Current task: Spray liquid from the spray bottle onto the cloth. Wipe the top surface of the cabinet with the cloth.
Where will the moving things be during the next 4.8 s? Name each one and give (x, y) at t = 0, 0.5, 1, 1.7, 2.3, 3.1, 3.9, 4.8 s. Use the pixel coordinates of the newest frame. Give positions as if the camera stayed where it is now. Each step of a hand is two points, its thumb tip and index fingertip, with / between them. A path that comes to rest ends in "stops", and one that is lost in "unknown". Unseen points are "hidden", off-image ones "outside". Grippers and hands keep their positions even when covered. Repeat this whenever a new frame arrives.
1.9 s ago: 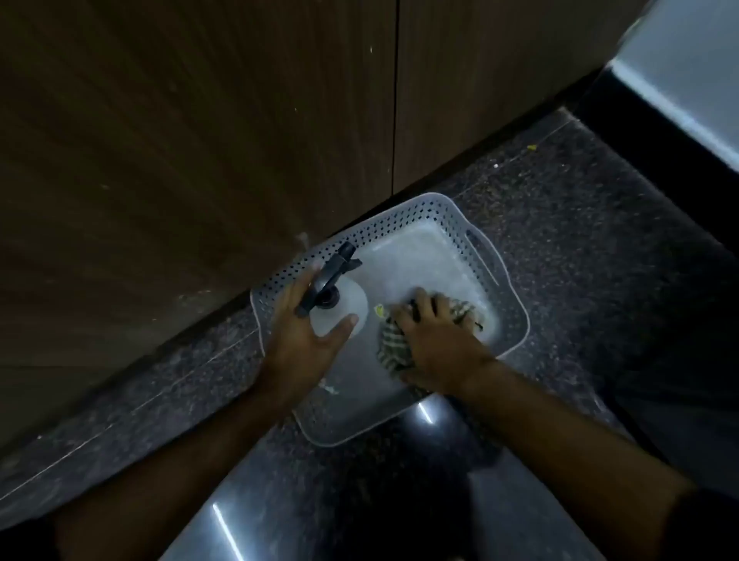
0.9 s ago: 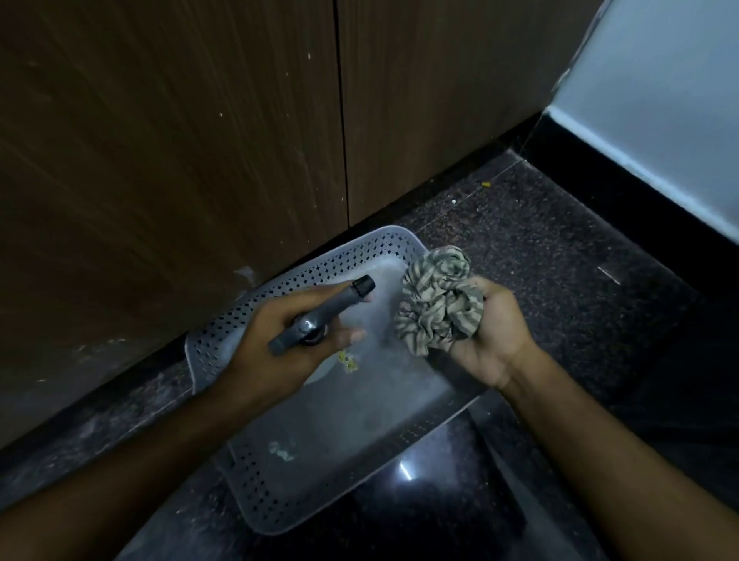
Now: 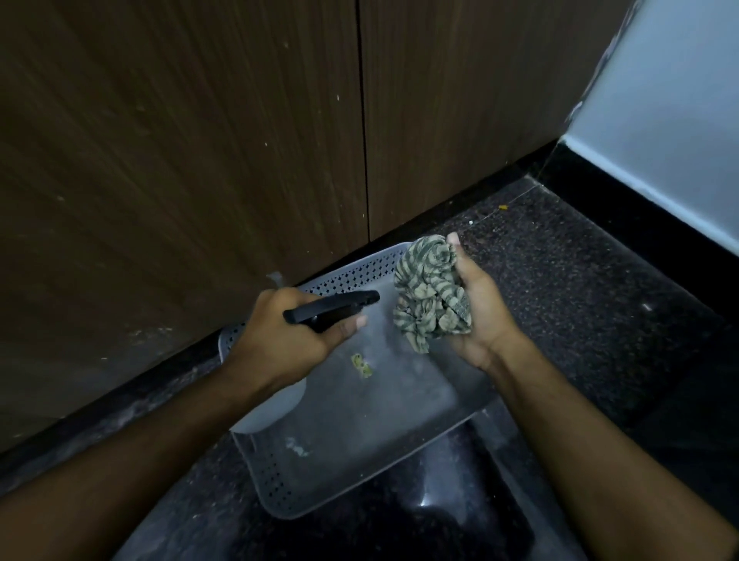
white spray bottle with black trigger: (298, 356) (291, 362) (291, 358) (299, 375) (284, 361) (293, 359) (314, 348) (314, 348)
left hand: (365, 315)/(324, 336) (349, 325)/(318, 348) (343, 311)/(322, 330) (359, 345)/(322, 360) (333, 323)/(302, 344) (338, 323)/(312, 346) (260, 331)/(289, 307) unknown
right hand: (448, 238)/(407, 258) (450, 236)/(410, 252) (452, 235)/(412, 255) (446, 237)/(405, 257) (442, 241)/(403, 260) (449, 239)/(407, 258) (426, 240)/(394, 262) unknown

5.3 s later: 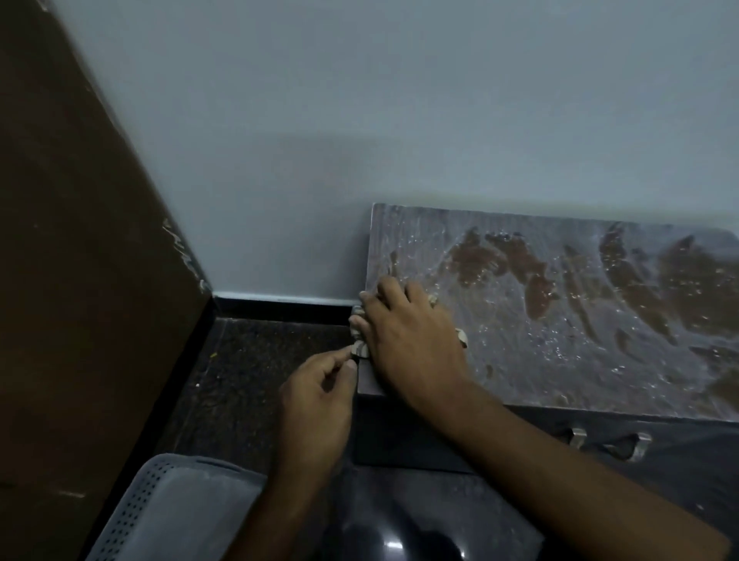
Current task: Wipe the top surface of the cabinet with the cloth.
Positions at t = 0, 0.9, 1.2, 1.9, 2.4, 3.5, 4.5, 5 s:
green checked cloth: (398, 324) (394, 315) (400, 359) (393, 268) (384, 233) (383, 275) (386, 350) (391, 366)
left hand: (346, 361)/(356, 343) (335, 365)/(352, 357) (343, 341)/(357, 329) (357, 267)/(357, 254) (348, 225)/(350, 218) (342, 257)/(356, 256) (351, 296)/(364, 301) (357, 280)/(364, 283)
right hand: (359, 318)/(372, 301) (362, 310)/(370, 278) (376, 363)/(376, 320) (375, 260)/(372, 231) (373, 222)/(369, 209) (377, 257)/(381, 260) (383, 351)/(377, 330) (382, 373)/(372, 349)

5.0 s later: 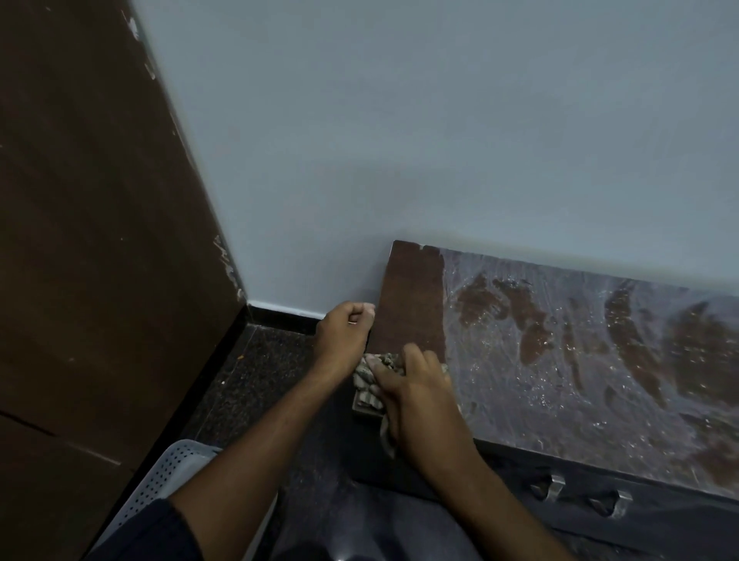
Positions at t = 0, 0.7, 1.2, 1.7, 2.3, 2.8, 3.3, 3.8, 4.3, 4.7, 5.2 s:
green checked cloth: (386, 389) (413, 260) (432, 263) (447, 275) (455, 292) (464, 273) (468, 268) (484, 275) (467, 301) (456, 291) (472, 266)
left hand: (368, 308)/(374, 311) (383, 253)/(388, 240) (406, 254)/(412, 240) (425, 258)/(426, 255) (422, 281)/(429, 273) (449, 267)/(454, 251) (451, 271)/(451, 251) (462, 273)/(461, 247) (449, 283)/(452, 260) (440, 267)/(443, 251) (440, 268)/(442, 254)
right hand: (377, 394)/(371, 371) (417, 252)/(416, 253) (427, 254)/(429, 252) (438, 260)/(442, 260) (455, 288)/(450, 276) (459, 267)/(456, 259) (470, 254)/(467, 250) (484, 261)/(484, 258) (459, 288)/(457, 280) (443, 283)/(440, 281) (470, 250)/(469, 251)

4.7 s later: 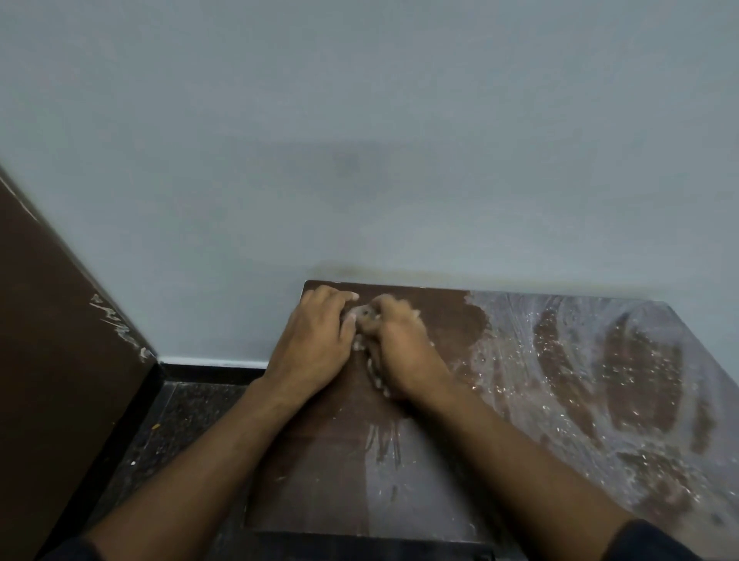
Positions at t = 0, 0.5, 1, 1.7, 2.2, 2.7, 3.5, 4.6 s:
green checked cloth: (374, 338) (393, 303) (415, 322) (428, 415) (422, 416) (374, 469) (373, 467) (506, 428)
left hand: (350, 314)/(354, 294) (352, 315)/(354, 296) (359, 325)/(365, 312) (362, 380)/(366, 374) (362, 389)/(368, 382) (361, 405)/(371, 396) (352, 428)/(364, 419) (471, 419)/(480, 410)
right hand: (357, 331)/(355, 327) (388, 285)/(389, 285) (409, 307)/(411, 310) (421, 402)/(420, 390) (424, 406)/(423, 390) (368, 472)/(357, 446) (363, 479)/(352, 438) (504, 432)/(492, 410)

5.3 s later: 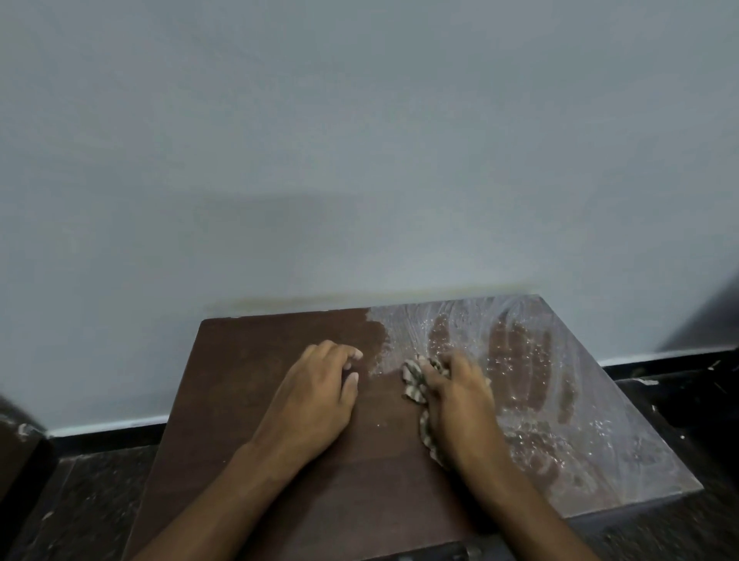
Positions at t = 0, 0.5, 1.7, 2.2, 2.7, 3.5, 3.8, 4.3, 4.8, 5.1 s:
green checked cloth: (425, 390) (392, 372) (358, 338) (337, 411) (335, 451) (420, 450) (443, 443) (490, 443) (548, 459) (642, 432)
left hand: (358, 372)/(363, 350) (356, 360)/(359, 335) (325, 339)/(343, 313) (310, 354)/(338, 339) (306, 389)/(325, 373) (345, 414)/(362, 401) (383, 417)/(398, 404) (410, 436)/(425, 426) (508, 466)/(517, 452) (502, 465)/(511, 450)
right hand: (429, 371)/(428, 361) (393, 372)/(383, 353) (352, 333)/(343, 317) (329, 415)/(315, 403) (319, 446)/(313, 425) (420, 453)/(410, 426) (448, 440)/(443, 412) (495, 444)/(487, 420) (545, 472)/(542, 437) (646, 444)/(633, 434)

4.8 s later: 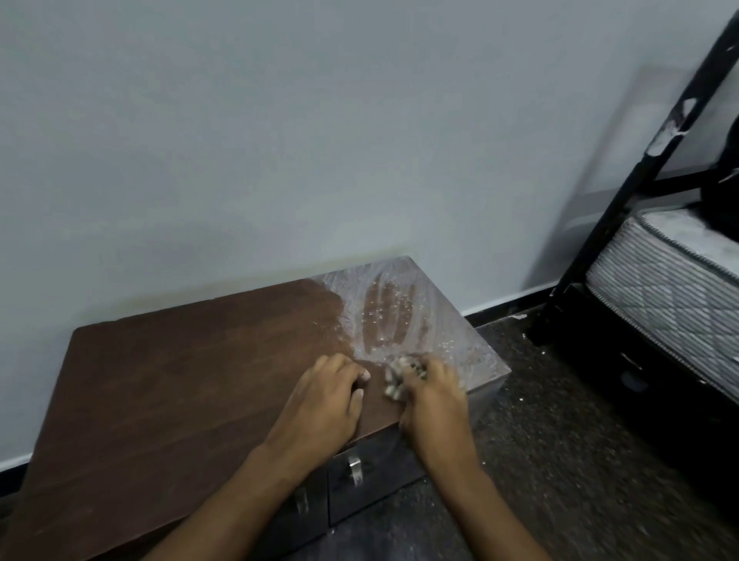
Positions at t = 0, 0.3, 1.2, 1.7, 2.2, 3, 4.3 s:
green checked cloth: (406, 377) (474, 342) (469, 348) (422, 373) (423, 374) (401, 361) (332, 364)
left hand: (366, 385)/(373, 374) (359, 385)/(367, 373) (437, 351)/(437, 334) (403, 375)/(401, 357) (405, 373)/(404, 354) (378, 361)/(378, 342) (297, 333)/(308, 318)
right hand: (404, 387)/(402, 362) (476, 350)/(470, 345) (473, 361)/(471, 340) (421, 385)/(416, 360) (423, 391)/(417, 363) (408, 369)/(398, 347) (319, 367)/(309, 351)

